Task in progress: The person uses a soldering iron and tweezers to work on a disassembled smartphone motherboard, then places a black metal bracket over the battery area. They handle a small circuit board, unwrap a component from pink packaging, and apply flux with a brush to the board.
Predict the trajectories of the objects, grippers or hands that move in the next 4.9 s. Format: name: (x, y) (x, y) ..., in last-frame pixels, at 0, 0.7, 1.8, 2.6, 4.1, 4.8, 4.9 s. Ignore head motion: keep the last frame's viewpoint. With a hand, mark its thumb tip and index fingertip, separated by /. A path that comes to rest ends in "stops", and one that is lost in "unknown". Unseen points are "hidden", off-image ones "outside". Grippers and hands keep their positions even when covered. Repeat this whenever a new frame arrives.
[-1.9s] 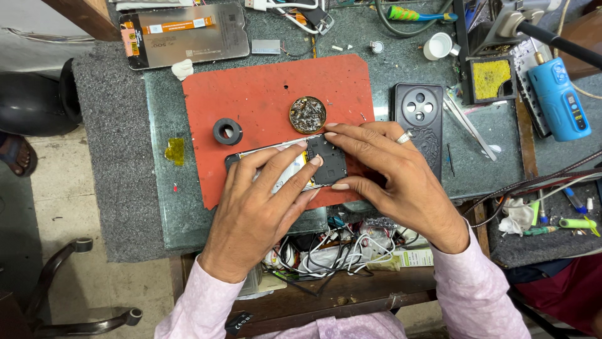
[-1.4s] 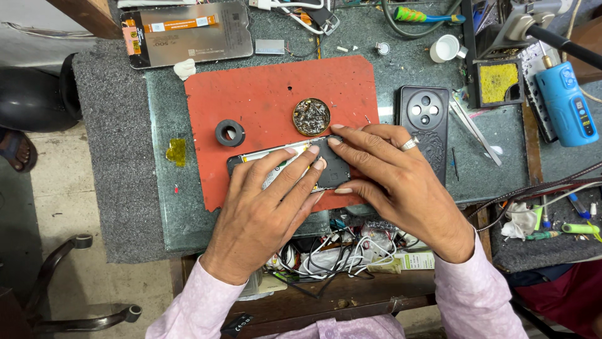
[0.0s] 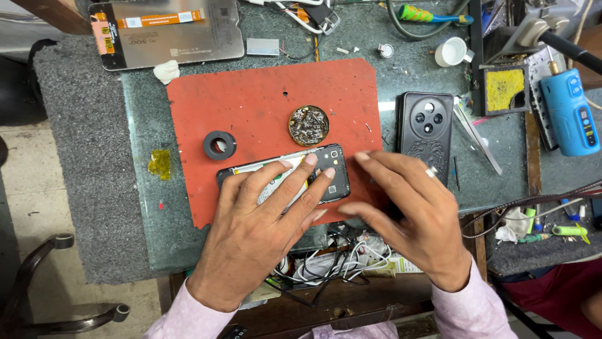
opened smartphone with exposed battery: (284, 181) (286, 179) (285, 183) (285, 186) (285, 197) (309, 189) (303, 186)
small black wire spool: (219, 146) (219, 146) (219, 146) (219, 146) (219, 153) (257, 115) (257, 115)
left hand: (316, 218)/(325, 174) (314, 214)/(335, 176) (314, 225)/(337, 185) (315, 231)/(317, 186) (232, 166)/(211, 129) (294, 218)/(280, 157) (304, 225)/(288, 157)
right hand: (348, 206)/(359, 157) (362, 198)/(355, 172) (362, 222)/(351, 200) (356, 221)/(338, 196) (357, 222)/(356, 210) (341, 269)/(353, 252) (333, 293)/(342, 279)

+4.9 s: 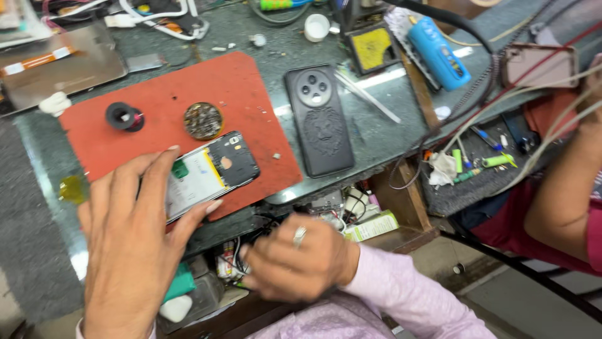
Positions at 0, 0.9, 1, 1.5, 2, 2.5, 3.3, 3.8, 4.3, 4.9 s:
opened smartphone with exposed battery: (202, 176) (200, 179) (200, 178) (206, 190) (211, 211) (219, 218) stops
left hand: (212, 211)/(171, 152) (216, 212)/(170, 161) (218, 210)/(177, 156) (205, 192)/(181, 177) (207, 209)/(198, 205) (213, 220)/(208, 216) (210, 217)/(206, 211) stops
right hand: (255, 264)/(254, 247) (355, 175)/(353, 165) (352, 170)/(348, 156) (357, 199)/(363, 193) (368, 190)/(366, 183) (345, 157)/(343, 144) (373, 190)/(371, 182) (361, 173)/(359, 162) (372, 180)/(376, 176) (363, 181)/(361, 170)

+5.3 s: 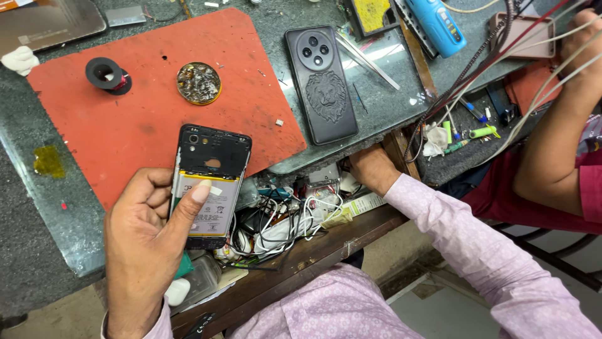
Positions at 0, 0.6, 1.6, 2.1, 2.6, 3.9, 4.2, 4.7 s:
opened smartphone with exposed battery: (208, 186) (209, 192) (214, 202) (213, 219) (234, 232) (225, 254) (211, 235) (229, 245)
orange rubber band: hidden hidden (333, 201) (282, 209) (271, 197) (284, 223) (294, 185) (240, 226)
left hand: (203, 189)/(195, 182) (204, 193)/(196, 184) (203, 203)/(197, 189) (208, 217)/(200, 191) (222, 235)/(220, 202) (217, 255)/(216, 212) (202, 233)/(201, 213) (222, 240)/(220, 228)
right hand: (356, 164)/(354, 154) (364, 189)/(354, 182) (346, 217)/(339, 210) (297, 212)/(284, 185) (272, 212)/(261, 184) (297, 205)/(303, 215) (295, 204)/(274, 161) (236, 296)/(210, 180)

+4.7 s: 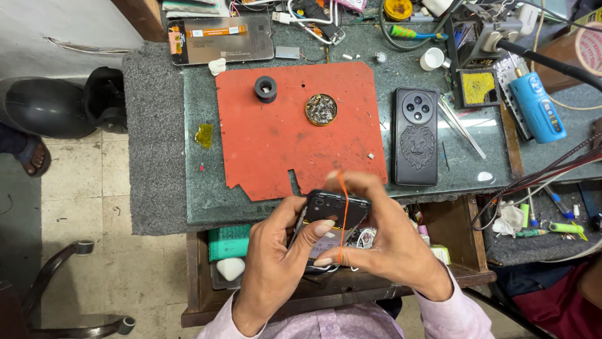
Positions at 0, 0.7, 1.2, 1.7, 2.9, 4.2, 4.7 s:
opened smartphone with exposed battery: (329, 226) (212, 138) (277, 181) (325, 231) (309, 197) hidden hidden
orange rubber band: (344, 215) (293, 202) (286, 190) (338, 219) (303, 191) hidden hidden
left hand: (328, 219)/(322, 212) (160, 141)/(181, 122) (260, 186)/(258, 167) (302, 225)/(310, 214) (288, 181)/(309, 166) (249, 126)/(251, 105) (251, 124)/(251, 102)
right hand: (321, 268)/(334, 172) (427, 243)/(386, 257) (425, 192)/(321, 167) (369, 226)/(351, 188) (341, 259)/(329, 213) outside (323, 112)/(337, 59)

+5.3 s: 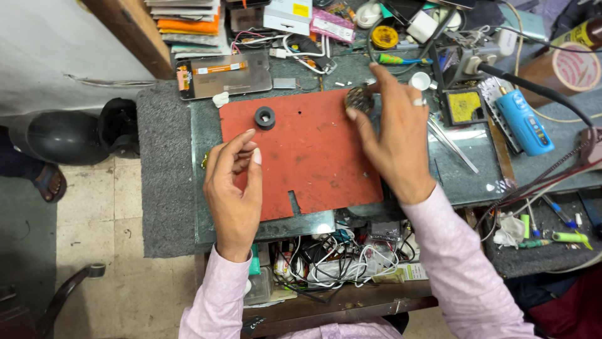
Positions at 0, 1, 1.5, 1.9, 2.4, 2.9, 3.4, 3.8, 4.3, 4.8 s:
round yellow tin of screws: (360, 100) (363, 151) (339, 143) (336, 116) stops
tiny metal component: hidden (348, 142) (296, 161) (295, 167) (298, 166) (308, 173) (310, 171) (308, 173) hidden hidden
left hand: (255, 155)/(252, 133) (356, 161)/(349, 128) (293, 165)/(292, 154) (290, 169)/(287, 162) (291, 167)/(288, 166) (302, 171)/(300, 169) (306, 172)/(303, 168) (301, 171)/(302, 169) (235, 142)/(226, 150) (282, 134)/(268, 100)
right hand: (351, 113)/(375, 67) (396, 152)/(370, 122) (352, 153)/(358, 110) (310, 175)/(305, 145) (311, 170)/(304, 159) (455, 83)/(460, 80) (461, 82)/(464, 84) (342, 173)/(331, 156) (320, 189)/(313, 177) (322, 192)/(316, 179)

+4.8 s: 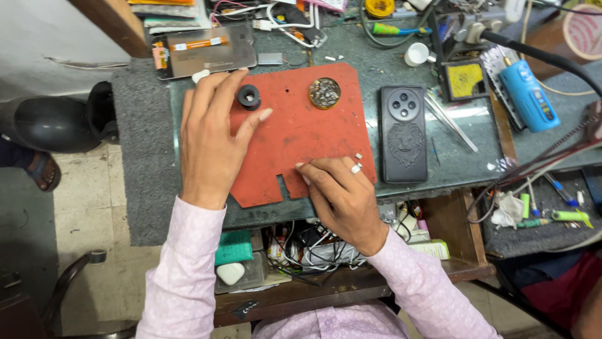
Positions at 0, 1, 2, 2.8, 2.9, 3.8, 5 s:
round yellow tin of screws: (325, 92) (325, 92) (332, 88) (336, 63) stops
small black wire spool: (248, 97) (578, 202) (563, 202) stops
phone in black lion case: (404, 134) (404, 134) (404, 134) (432, 115) (432, 115) (430, 113) (414, 106)
small phone circuit board: hidden hidden hidden hidden hidden (342, 39) (296, 139)
steel tweezers: (451, 122) (451, 122) (451, 122) (454, 108) (456, 106) (467, 125) (467, 125)
left hand: (262, 115)/(242, 77) (297, 152)/(298, 138) (346, 108)/(328, 59) (321, 34)/(325, 10) (330, 21)/(330, 9) (323, 40)/(330, 23) (269, 116)/(268, 97)
right hand: (310, 178)/(302, 165) (546, 200)/(575, 206) (448, 184)/(495, 170) (411, 158)/(467, 129) (412, 157)/(465, 129) (411, 156)/(450, 132) (381, 103)/(386, 86)

